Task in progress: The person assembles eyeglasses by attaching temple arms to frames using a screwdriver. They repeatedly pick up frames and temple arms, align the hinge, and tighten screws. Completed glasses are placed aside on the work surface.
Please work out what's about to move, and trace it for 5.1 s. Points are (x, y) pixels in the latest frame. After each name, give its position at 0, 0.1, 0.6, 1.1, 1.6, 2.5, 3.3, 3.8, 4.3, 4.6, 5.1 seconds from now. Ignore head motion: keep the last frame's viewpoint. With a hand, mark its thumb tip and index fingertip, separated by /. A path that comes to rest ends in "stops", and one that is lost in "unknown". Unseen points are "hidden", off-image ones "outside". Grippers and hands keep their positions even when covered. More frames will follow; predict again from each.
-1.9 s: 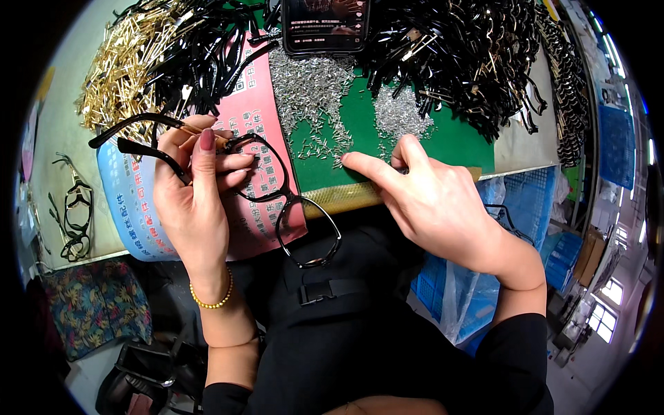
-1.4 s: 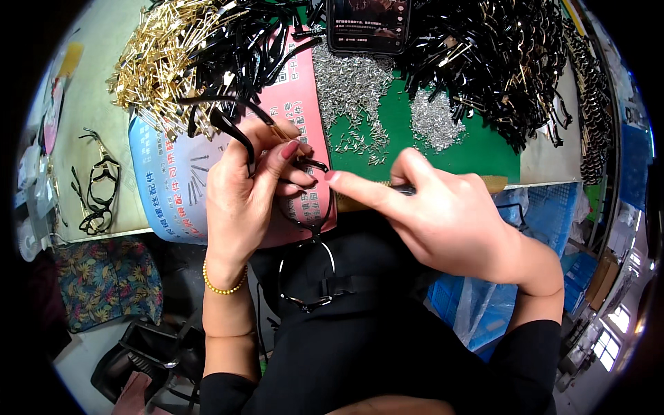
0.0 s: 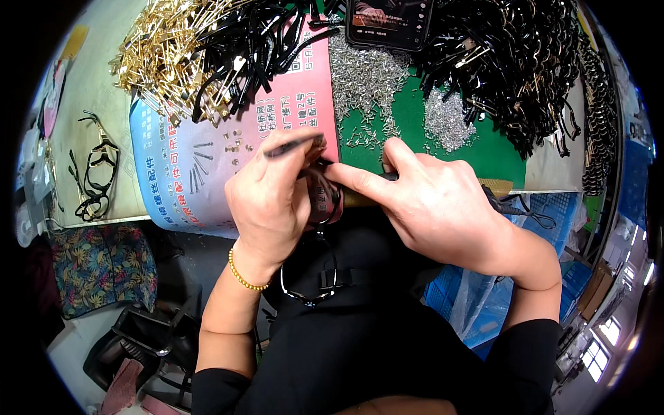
black electric screwdriver: (392, 177) (391, 176) (387, 170) (482, 174) (481, 172) (442, 173) (481, 204) (478, 196) (480, 194) (478, 194) (468, 186)
black eyeglass frame: (317, 230) (316, 229) (314, 230) (315, 229) (315, 229) (303, 145) (298, 109) (299, 110) (298, 110) (300, 111) (305, 111)
black and gold temple arm: (295, 143) (291, 107) (282, 81) (288, 82) (287, 81) (230, 15) outside outside (204, 3) (209, 6) outside
black and gold temple arm: hidden hidden hidden hidden hidden (155, 152) (261, 255) (262, 259) (273, 240) (280, 230) (270, 263)
left hand: (294, 159)/(313, 139) (290, 167)/(307, 136) (284, 162)/(299, 129) (292, 164)/(304, 131) (293, 160)/(305, 133) (172, 162)/(176, 126) (303, 207)/(292, 205) (300, 206)/(293, 201) (288, 204)/(290, 199) (290, 206)/(292, 197) (294, 208)/(293, 205)
right hand: (396, 196)/(344, 169) (397, 196)/(345, 169) (386, 188)/(332, 158) (368, 171)/(345, 136) (364, 167)/(355, 144) (440, 188)/(397, 153) (389, 211)/(332, 183) (385, 204)/(328, 176) (388, 210)/(328, 181) (385, 209)/(328, 181) (351, 195)/(333, 171)

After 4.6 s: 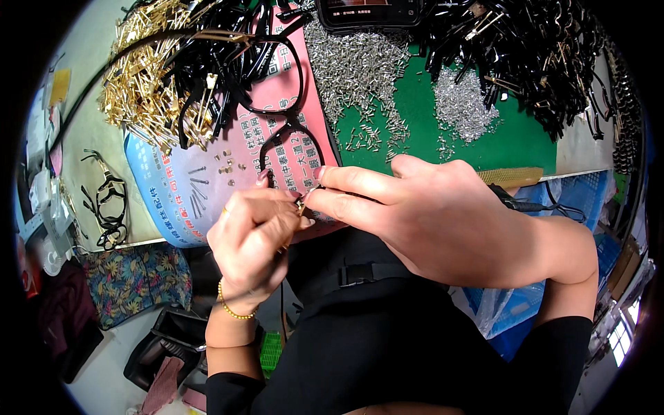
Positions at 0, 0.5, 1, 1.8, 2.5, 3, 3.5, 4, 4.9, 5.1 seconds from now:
black electric screwdriver: (502, 195) (491, 185) (426, 200) (453, 194) (435, 213) (394, 246) (502, 28) (530, 23) (532, 210) (493, 210)
black eyeglass frame: (289, 118) (296, 116) (160, 227) (99, 240) (118, 203) (108, 212) stops
black and gold temple arm: (156, 36) (159, 16) (119, 186) (79, 173) (107, 156) (99, 162) stops
black and gold temple arm: (282, 254) (278, 285) (162, 269) (74, 240) (81, 200) stops
black and gold temple arm: hidden hidden hidden hidden hidden hidden hidden hidden (504, 176) (474, 148)
left hand: (297, 218)/(294, 213) (303, 218)/(298, 220) (167, 207)/(159, 198) (97, 168)/(103, 188) (125, 201)/(95, 190) (268, 73)/(268, 49) (246, 104)/(244, 76) (125, 128)/(124, 120) (374, 214)/(397, 182) (417, 217)/(423, 204)
right hand: (399, 213)/(331, 192) (360, 202)/(336, 179) (399, 213)/(402, 192) (425, 202)/(426, 195) (411, 228)/(404, 212) (377, 262)/(350, 227) (497, 39)/(510, 22) (530, 38)/(542, 34) (496, 196)/(487, 190) (459, 179)/(438, 173)

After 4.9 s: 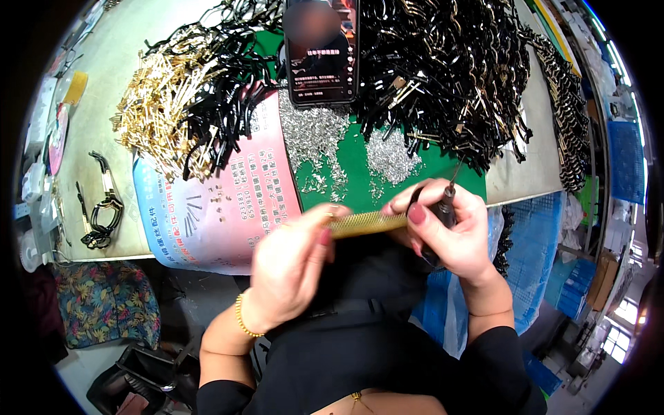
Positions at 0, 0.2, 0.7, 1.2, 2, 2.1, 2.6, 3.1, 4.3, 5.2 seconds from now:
black electric screwdriver: (440, 218) (412, 225) (397, 236) (425, 222) hidden hidden hidden (424, 260) (228, 115) (431, 218)
black and gold temple arm: (413, 197) (396, 184) (389, 207) (393, 212) (353, 168) (349, 176) (353, 170) (359, 168) (166, 110) (311, 291)
left hand: (322, 234)/(338, 210) (357, 240)/(362, 232) (363, 242)/(363, 235) (368, 242)/(371, 243) (353, 214)/(356, 202) (346, 220)/(352, 210) (351, 215)/(355, 202) (349, 214)/(351, 194) (174, 129)/(162, 136) (359, 245)/(363, 234)
right hand: (407, 211)/(402, 209) (380, 204)/(368, 204) (368, 223)/(359, 215) (388, 204)/(390, 203) (410, 213)/(390, 189) (410, 211)/(391, 188) (413, 209)/(387, 182) (393, 227)/(369, 195) (267, 127)/(259, 108) (395, 212)/(396, 198)

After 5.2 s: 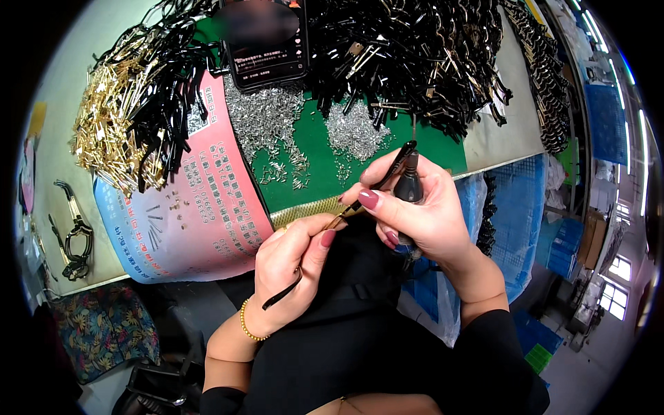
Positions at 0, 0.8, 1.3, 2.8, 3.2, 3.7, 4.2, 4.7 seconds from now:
black electric screwdriver: (408, 197) hidden hidden (389, 222) (365, 200) outside hidden (341, 201)
black and gold temple arm: (286, 290) (268, 235) (277, 200) (279, 223) (218, 222) (152, 220) (139, 242) (190, 218)
black and gold temple arm: (376, 187) (311, 168) (325, 145) (312, 143) (314, 164) (140, 158) (113, 185) (184, 147)
left hand: (332, 234)/(335, 221) (315, 213)/(323, 204) (326, 192)/(331, 193) (301, 199)/(303, 172) (279, 205)/(291, 173) (173, 187)/(179, 165) (156, 202)/(154, 173) (213, 190)/(215, 169)
right hand: (365, 194)/(365, 178) (390, 189)/(368, 165) (388, 184)/(363, 160) (356, 212)/(331, 176) (370, 211)/(365, 160) outside outside (344, 218)/(324, 188)

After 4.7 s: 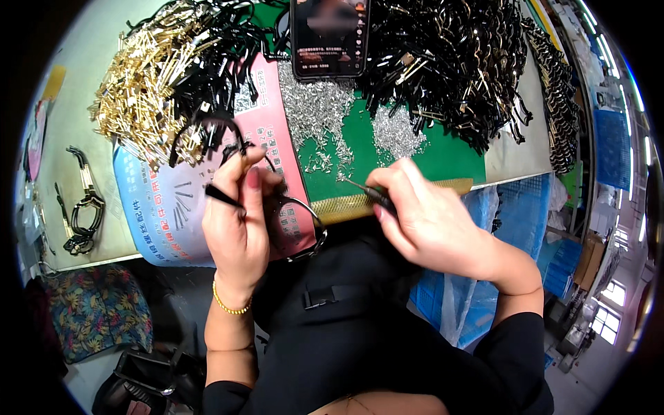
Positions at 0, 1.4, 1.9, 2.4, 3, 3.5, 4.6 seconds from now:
black electric screwdriver: (380, 197) (357, 189) (358, 189) (358, 188) (353, 186) (353, 184) (408, 181)
black eyeglass frame: (278, 197) (286, 245) (288, 242) (289, 243) (290, 244) (289, 244) (270, 169)
black and gold temple arm: (226, 198) (244, 157) (252, 172) (257, 156) (255, 147) (257, 148) (136, 196)
black and gold temple arm: (230, 124) (244, 139) (245, 156) (249, 136) (256, 122) (258, 123) (195, 66)
left hand: (256, 172)/(260, 151) (267, 169)/(276, 163) (267, 173)/(278, 168) (275, 185)/(283, 165) (274, 168)/(280, 161) (274, 168)/(280, 161) (131, 191)/(156, 151)
right hand: (380, 214)/(365, 183) (365, 208)/(314, 189) (362, 205)/(309, 187) (359, 203)/(311, 187) (355, 198)/(301, 175) (356, 200)/(302, 176) (402, 197)/(364, 165)

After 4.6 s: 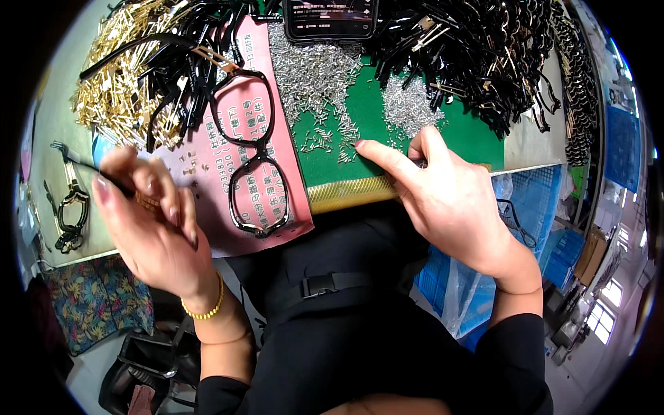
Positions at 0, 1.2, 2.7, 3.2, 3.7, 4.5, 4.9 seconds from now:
black electric screwdriver: (420, 164) (453, 190) (449, 179) (402, 211) (421, 199) (507, 32) (487, 193)
black eyeglass frame: (257, 150) (248, 127) (247, 123) (128, 175) (63, 225) stops
black and gold temple arm: (119, 187) (231, 286) (244, 266) (51, 204) stops
black and gold temple arm: (164, 38) (143, 31) (162, 40) (65, 160) stops
left hand: (99, 192)/(125, 141) (271, 226)/(253, 224) (264, 214)/(257, 213) (87, 193)/(73, 194) (102, 152)/(101, 139) (128, 165)/(136, 138) (381, 232)/(403, 200)
right hand: (412, 181)/(370, 144) (358, 213)/(289, 194) (324, 198)/(304, 173) (374, 197)/(360, 186) (392, 209)/(388, 195) (498, 50)/(508, 48) (435, 202)/(447, 193)

